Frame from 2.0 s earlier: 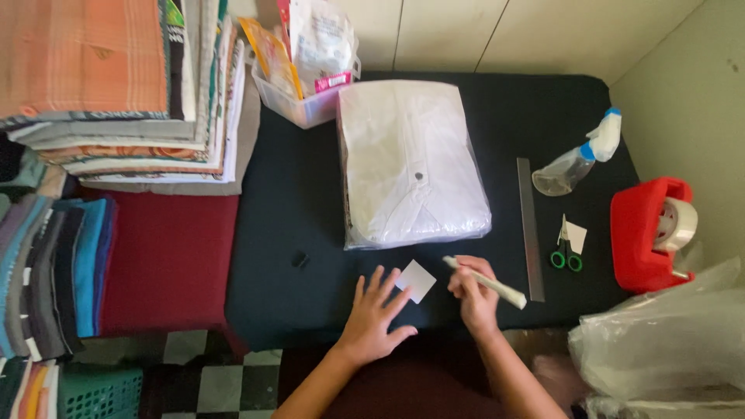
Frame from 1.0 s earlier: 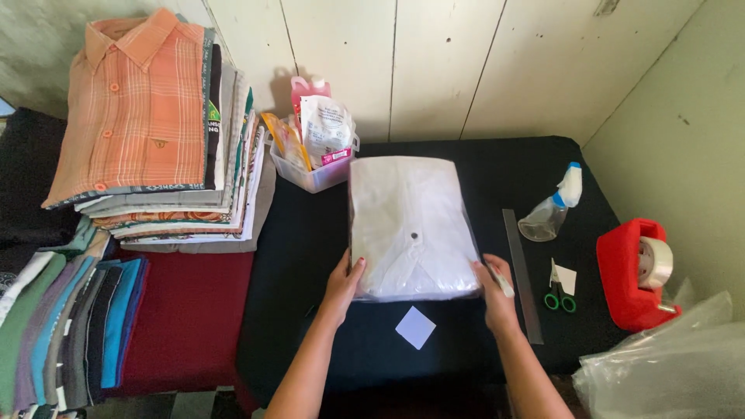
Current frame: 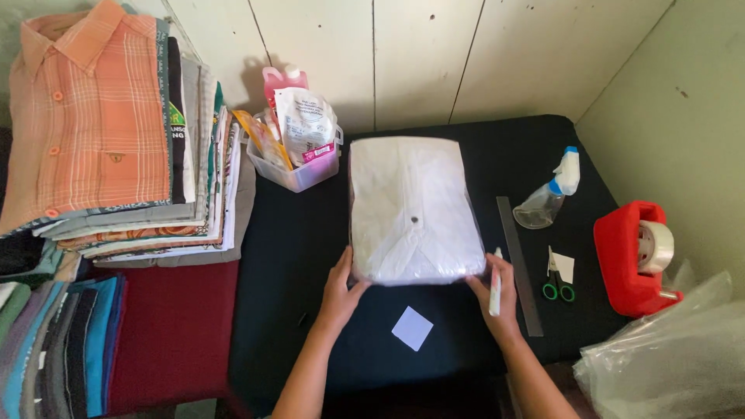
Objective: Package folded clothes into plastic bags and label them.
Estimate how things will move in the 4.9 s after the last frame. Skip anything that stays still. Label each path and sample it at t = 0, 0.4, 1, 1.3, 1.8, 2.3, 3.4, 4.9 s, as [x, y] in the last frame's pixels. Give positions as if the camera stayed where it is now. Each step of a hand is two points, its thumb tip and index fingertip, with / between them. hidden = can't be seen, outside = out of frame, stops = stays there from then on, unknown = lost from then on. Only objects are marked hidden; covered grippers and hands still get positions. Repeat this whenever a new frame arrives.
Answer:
white marker pen: [496, 285] [524, 306] [446, 316] [437, 321] [440, 320] [447, 319] [454, 316] [443, 326]
left hand: [371, 280]/[347, 246] [378, 315]/[371, 286] [418, 375]/[417, 335] [418, 374]/[417, 336] [418, 375]/[418, 334] [418, 375]/[419, 335] [416, 373]/[415, 336] [338, 322]/[335, 312]
right hand: [468, 278]/[487, 259] [508, 285]/[521, 273] [418, 322]/[419, 320] [411, 324]/[411, 320] [415, 326]/[415, 324] [422, 321]/[422, 319] [431, 318]/[431, 321] [421, 325]/[415, 319]

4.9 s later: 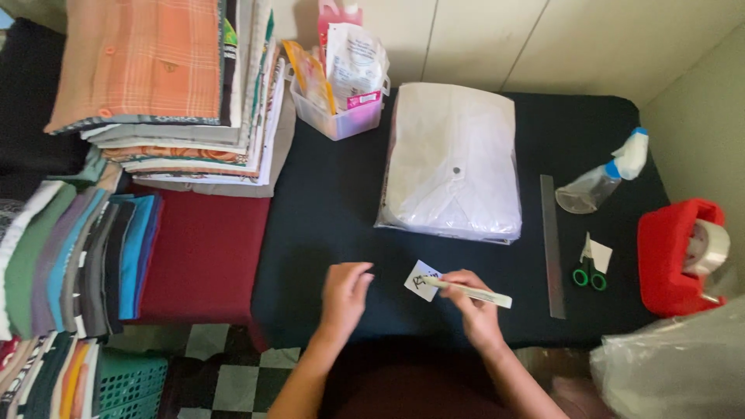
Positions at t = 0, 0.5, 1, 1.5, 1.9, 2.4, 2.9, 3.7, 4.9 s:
white marker pen: [470, 292] [467, 288] [517, 272] [550, 272] stops
black marker cap: hidden [414, 281] [481, 299] [530, 308] stops
blank square white paper: [600, 255] [600, 255] [600, 255] [595, 255] [605, 254] [618, 256] stops
left hand: [366, 275]/[364, 264] [412, 288]/[415, 276] [449, 306]/[451, 285] [403, 292]/[399, 274] [402, 292]/[400, 276] [409, 294]/[403, 277] [405, 298]/[404, 279] stops
right hand: [448, 288]/[443, 283] [442, 287]/[437, 284] [493, 271]/[485, 286] [597, 264]/[607, 239] [604, 251]/[613, 254] [657, 262]/[669, 258] [738, 311]/outside [714, 278]/[702, 287] [732, 285]/[722, 284]

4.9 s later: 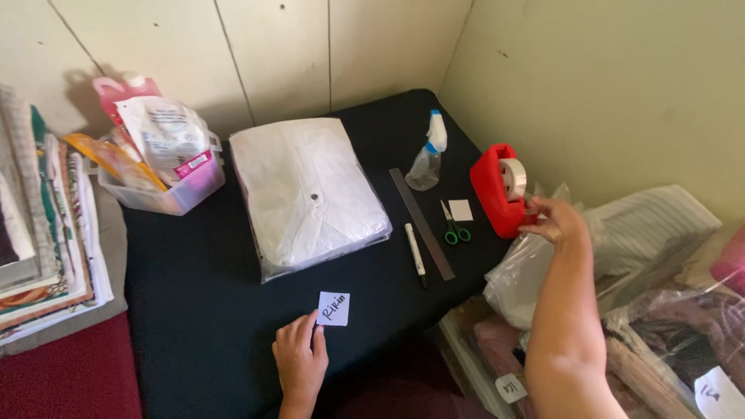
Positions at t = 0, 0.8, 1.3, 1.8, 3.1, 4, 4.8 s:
square paper label (Ririn): [333, 308] [333, 308] [333, 308] [340, 321] [331, 245] stops
strip of clear tape: [526, 204] [526, 217] [534, 228] [497, 241] [393, 255] [324, 221] [323, 228]
left hand: [322, 332]/[315, 314] [319, 330]/[313, 313] [321, 323]/[315, 309] [332, 316]/[327, 311] [322, 242]/[317, 232] [329, 258]/[323, 239] [325, 260]/[323, 236]
right hand: [537, 198]/[533, 199] [536, 218]/[536, 218] [537, 219]/[540, 223] [499, 233]/[500, 235] [397, 253]/[394, 252] [339, 216]/[334, 214] [327, 233]/[318, 223]

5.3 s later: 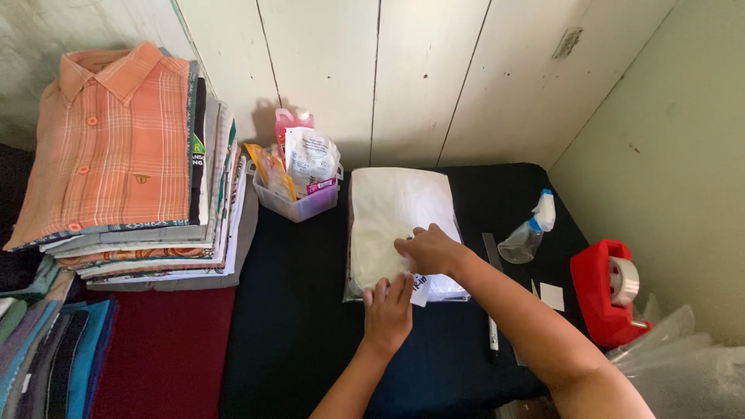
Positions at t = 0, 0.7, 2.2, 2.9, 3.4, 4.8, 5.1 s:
white marker pen: [492, 332] [492, 332] [492, 332] [492, 332] [492, 332] [503, 319] [498, 324]
clear spray bottle with white and blue head: [529, 232] [529, 232] [529, 232] [526, 237] [404, 344] [381, 353] [381, 353]
long metal ruler: [492, 255] [492, 255] [492, 255] [492, 255] [492, 255] [500, 291] [501, 299]
left hand: [407, 297]/[408, 275] [407, 299]/[408, 276] [403, 300]/[407, 280] [336, 329]/[324, 309] [336, 327]/[327, 310] [339, 333]/[332, 316] [340, 332]/[334, 317]
right hand: [413, 272]/[409, 258] [423, 268]/[426, 244] [426, 263]/[439, 260] [509, 239]/[535, 229] [385, 380]/[396, 339] [496, 323]/[510, 305] [487, 330]/[503, 311]

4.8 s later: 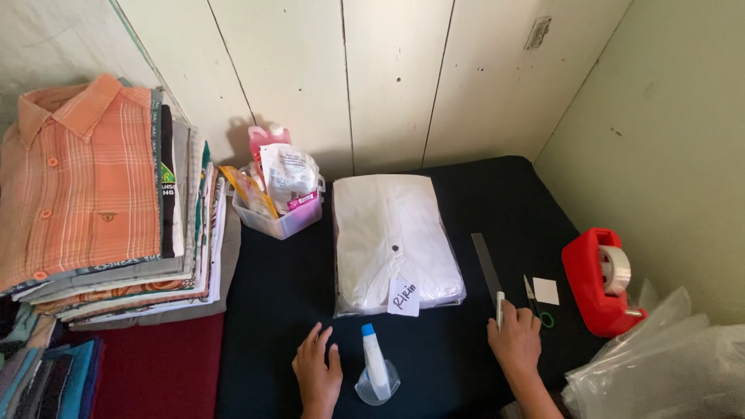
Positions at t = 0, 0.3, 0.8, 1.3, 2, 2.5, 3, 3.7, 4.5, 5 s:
white marker pen: [499, 317] [495, 321] [493, 317] [486, 314] [477, 310] stops
clear spray bottle with white and blue head: [376, 369] [376, 369] [376, 369] [376, 369] [376, 369] [376, 369] [321, 330] [276, 307] stops
left hand: [335, 346]/[327, 329] [335, 345]/[329, 330] [341, 314]/[323, 292] [358, 286]/[345, 250] [399, 301]/[392, 255] [361, 365]/[356, 325] [342, 351]/[325, 323] [295, 336]/[258, 312] [401, 305]/[398, 279] [402, 303]/[397, 276]
right hand: [493, 321]/[505, 302] [485, 328]/[500, 307] [480, 316]/[491, 297] [449, 281]/[457, 260] [404, 299]/[412, 267] [471, 304]/[477, 286] [478, 322]/[483, 304] [464, 306]/[471, 290] [411, 300]/[413, 276] [430, 293]/[431, 272]

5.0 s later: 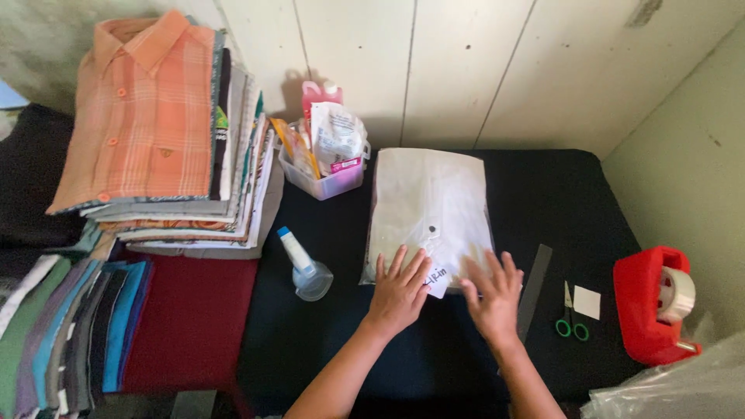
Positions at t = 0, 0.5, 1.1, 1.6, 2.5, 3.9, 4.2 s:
blank square white paper: [587, 303] [587, 303] [589, 290] [587, 287] outside [366, 347] [366, 347]
left hand: [429, 287]/[429, 259] [420, 315]/[417, 287] [413, 350]/[420, 326] [412, 349]/[419, 329] [214, 414]/outside unknown
right hand: [460, 282]/[465, 261] [570, 316]/[587, 306] [583, 298]/[598, 298] [589, 291]/[595, 294] [455, 307]/[457, 299] [435, 294]/[435, 281] [439, 289]/[440, 274]

